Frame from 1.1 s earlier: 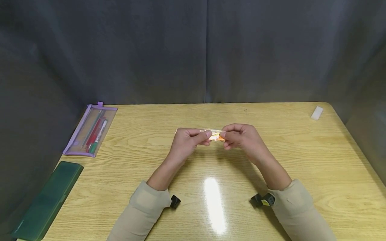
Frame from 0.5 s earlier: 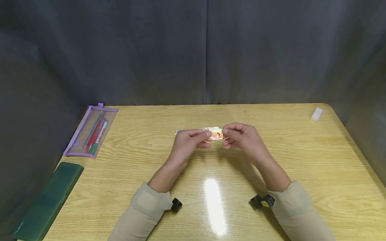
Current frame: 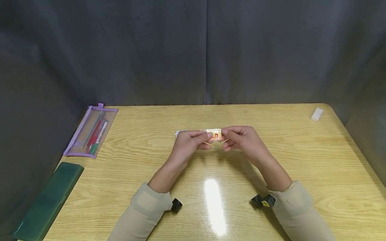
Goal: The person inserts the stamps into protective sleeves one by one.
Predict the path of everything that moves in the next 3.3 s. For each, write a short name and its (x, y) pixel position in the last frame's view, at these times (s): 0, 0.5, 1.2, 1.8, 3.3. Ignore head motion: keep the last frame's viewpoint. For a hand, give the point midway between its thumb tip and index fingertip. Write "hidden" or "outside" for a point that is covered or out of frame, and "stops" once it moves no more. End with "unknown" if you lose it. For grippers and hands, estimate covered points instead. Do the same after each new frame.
orange stamp in clear sleeve: (214, 135) (213, 135) (213, 133) (217, 137) (237, 131)
left hand: (211, 133) (212, 134) (210, 132) (215, 136) (228, 129)
right hand: (220, 132) (218, 133) (219, 131) (218, 135) (241, 129)

